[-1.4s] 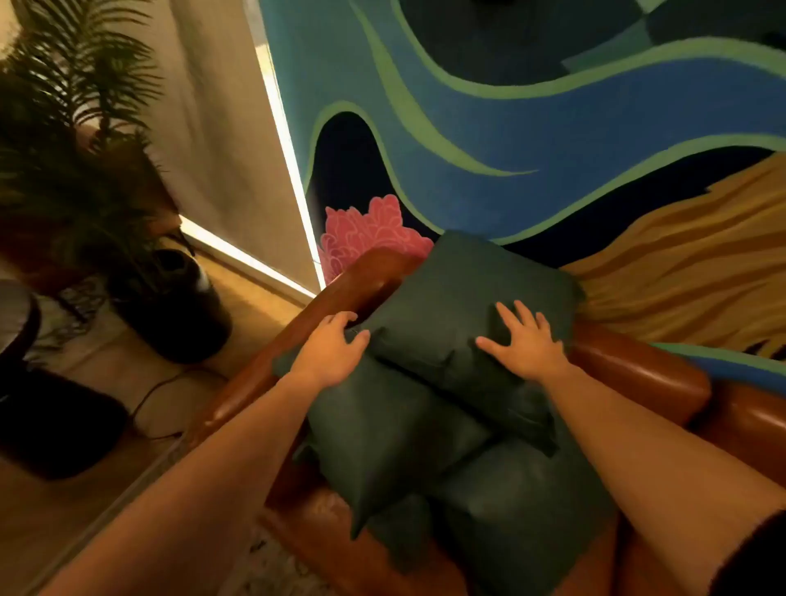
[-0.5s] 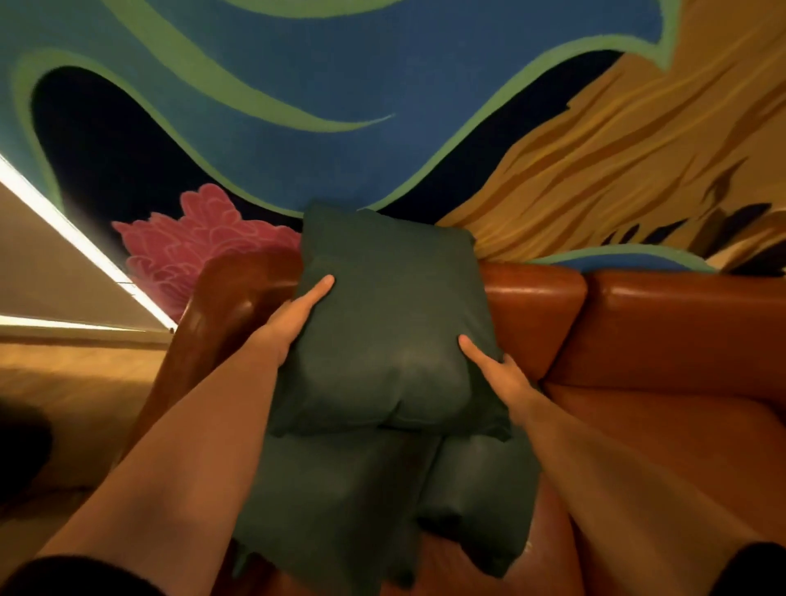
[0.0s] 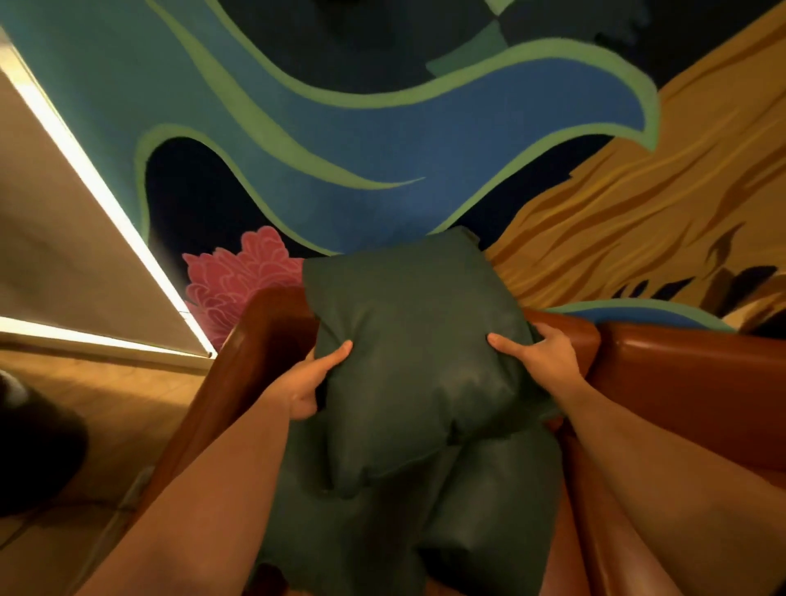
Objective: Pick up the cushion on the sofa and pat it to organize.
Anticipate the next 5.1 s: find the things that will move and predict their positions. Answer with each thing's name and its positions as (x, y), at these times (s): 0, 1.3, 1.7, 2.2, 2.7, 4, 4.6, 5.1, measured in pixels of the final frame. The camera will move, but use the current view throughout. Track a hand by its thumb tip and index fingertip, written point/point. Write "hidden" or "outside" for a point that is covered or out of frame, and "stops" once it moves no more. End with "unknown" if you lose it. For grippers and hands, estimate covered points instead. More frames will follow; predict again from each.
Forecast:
dark green leather cushion: (418, 350) (419, 361) (403, 357) (416, 355) (379, 343) (363, 416) (395, 406) (523, 369)
left hand: (357, 347)/(347, 340) (260, 259)/(271, 269) (204, 272)/(214, 275) (230, 244)/(251, 269) (217, 210)/(243, 249) (296, 460)/(318, 373) (241, 292)/(216, 314) (429, 212)/(415, 240)
right hand: (488, 332)/(509, 328) (572, 263)/(574, 265) (590, 219)/(576, 231) (550, 250)/(549, 249) (404, 311)/(367, 215) (445, 246)/(465, 239) (515, 256)/(523, 273) (727, 299)/(720, 325)

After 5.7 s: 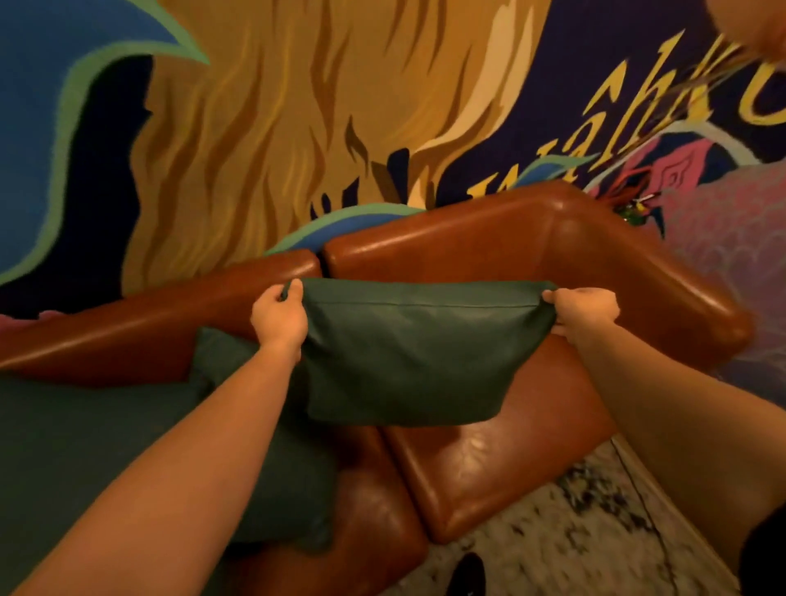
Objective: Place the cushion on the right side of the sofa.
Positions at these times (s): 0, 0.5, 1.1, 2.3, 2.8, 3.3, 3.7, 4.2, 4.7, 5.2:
dark green leather cushion: (415, 350) (496, 371) (480, 356) (498, 355) (490, 356) (490, 358) (575, 314) (654, 309) (642, 308) (639, 309)
left hand: (296, 282)/(303, 299) (390, 345)/(384, 351) (389, 326)/(393, 339) (512, 357)/(506, 334) (413, 344)/(400, 324) (402, 341)/(395, 360) (486, 267)/(475, 288) (594, 248)/(587, 257) (605, 243)/(592, 250) (598, 242)/(599, 252)
right hand: (542, 294)/(556, 299) (585, 360)/(591, 367) (465, 367)/(469, 318) (536, 383)/(526, 329) (545, 343)/(548, 329) (577, 342)/(577, 343) (670, 322)/(664, 329) (752, 355)/(745, 364) (740, 355)/(731, 365) (727, 354)/(696, 360)

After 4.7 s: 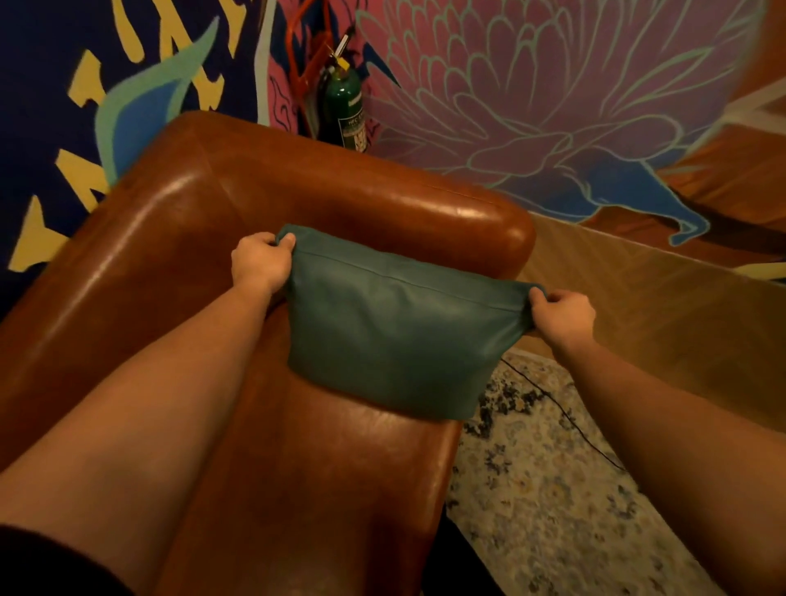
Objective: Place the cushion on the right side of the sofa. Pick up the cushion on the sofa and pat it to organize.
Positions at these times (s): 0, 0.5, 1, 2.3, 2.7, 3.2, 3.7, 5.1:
dark green leather cushion: (395, 326) (385, 323) (338, 299) outside stops
left hand: (292, 231)/(288, 248) (284, 234)/(295, 250) (238, 213)/(246, 219) (52, 543)/(75, 522) outside unknown
right hand: (534, 292)/(532, 315) (521, 301)/(495, 318) (466, 291)/(442, 308) (219, 397)/(194, 357) outside outside outside unknown

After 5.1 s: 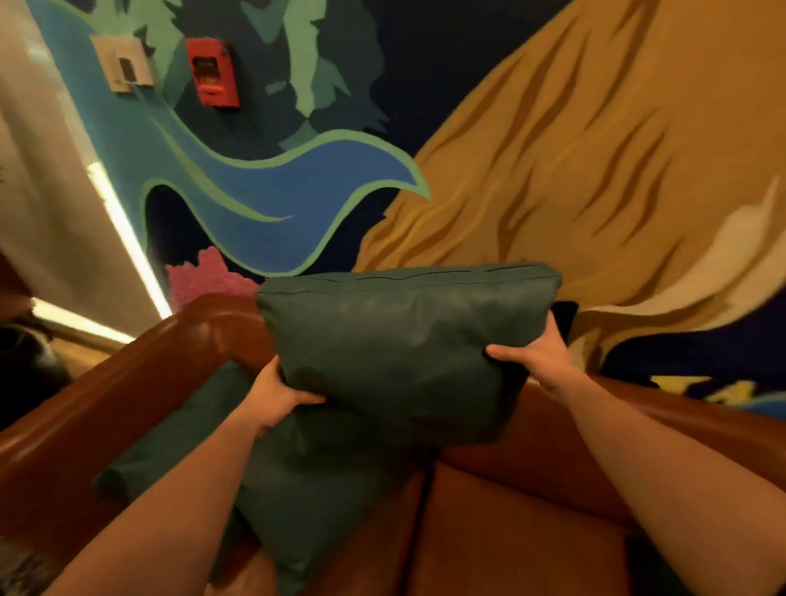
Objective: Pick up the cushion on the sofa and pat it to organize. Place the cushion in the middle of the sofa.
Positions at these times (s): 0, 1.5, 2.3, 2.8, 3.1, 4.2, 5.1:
dark green leather cushion: (405, 354) (492, 400) (512, 485) (509, 550) (506, 545) (498, 522) (486, 477)
left hand: (324, 407)/(310, 360) (405, 350)/(405, 342) (427, 413)/(430, 425) (402, 486)/(405, 496) (394, 481)/(394, 485) (399, 460)/(398, 466) (415, 405)/(419, 411)
right hand: (491, 353)/(518, 302) (620, 374)/(604, 391) (630, 458)/(635, 460) (625, 540)/(624, 564) (634, 540)/(637, 573) (555, 545)/(569, 490) (607, 458)/(613, 464)

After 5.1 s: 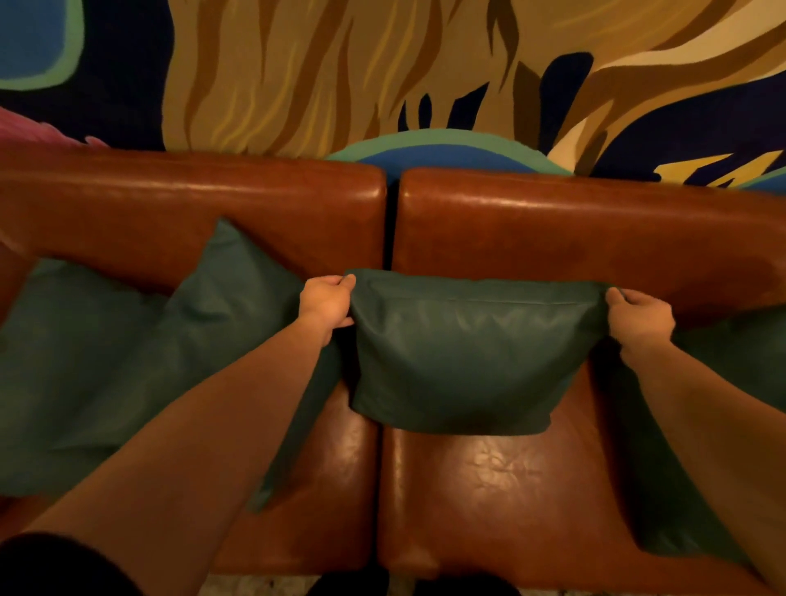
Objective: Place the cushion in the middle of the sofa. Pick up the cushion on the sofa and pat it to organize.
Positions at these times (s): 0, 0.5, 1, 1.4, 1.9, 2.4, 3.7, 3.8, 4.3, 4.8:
dark green leather cushion: (467, 354) (465, 316) (460, 319) (467, 319) (520, 324) stops
dark green leather cushion: (209, 350) (209, 350) (209, 350) (209, 350) (209, 350) (209, 350) (209, 350) (229, 369) (318, 405) (314, 477)
left hand: (352, 275)/(359, 282) (356, 228)/(356, 234) (382, 261)/(365, 263) (415, 283)/(381, 276) (481, 289)/(443, 278) (475, 304)/(417, 289) (168, 392)/(120, 361) (170, 399)/(127, 366) (218, 546)/(206, 513) (146, 435)/(125, 378)
right hand: (611, 291)/(612, 294) (602, 237)/(600, 246) (580, 266)/(580, 275) (582, 269)/(577, 268) (649, 278)/(643, 276) (648, 311)/(639, 320) (201, 389)/(227, 368) (198, 386)/(230, 356) (248, 424)/(339, 385) (292, 526)/(296, 424)

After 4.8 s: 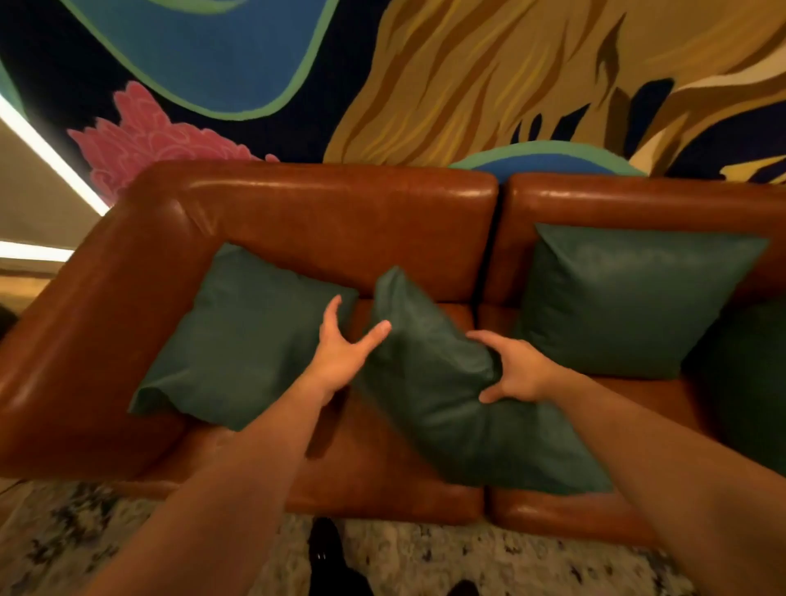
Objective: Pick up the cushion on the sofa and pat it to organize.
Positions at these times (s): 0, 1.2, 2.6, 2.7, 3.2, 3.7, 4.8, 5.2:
dark green leather cushion: (467, 399) (431, 381) (430, 383) (437, 385) (461, 399) (396, 365) (391, 368) (398, 360)
dark green leather cushion: (243, 338) (251, 337) (185, 324) stops
left hand: (389, 323)/(346, 300) (219, 328)/(172, 331) (342, 292)/(322, 292) (354, 297)/(345, 324) (398, 297)/(390, 287) (421, 407)/(364, 343) (287, 359)/(267, 382) (273, 302)/(266, 321)
right hand: (481, 408)/(467, 342) (395, 368)/(413, 302) (397, 383)/(416, 310) (408, 388)/(429, 314) (429, 374)/(462, 334) (415, 325)/(432, 341) (494, 283)/(495, 302) (509, 294)/(517, 323)

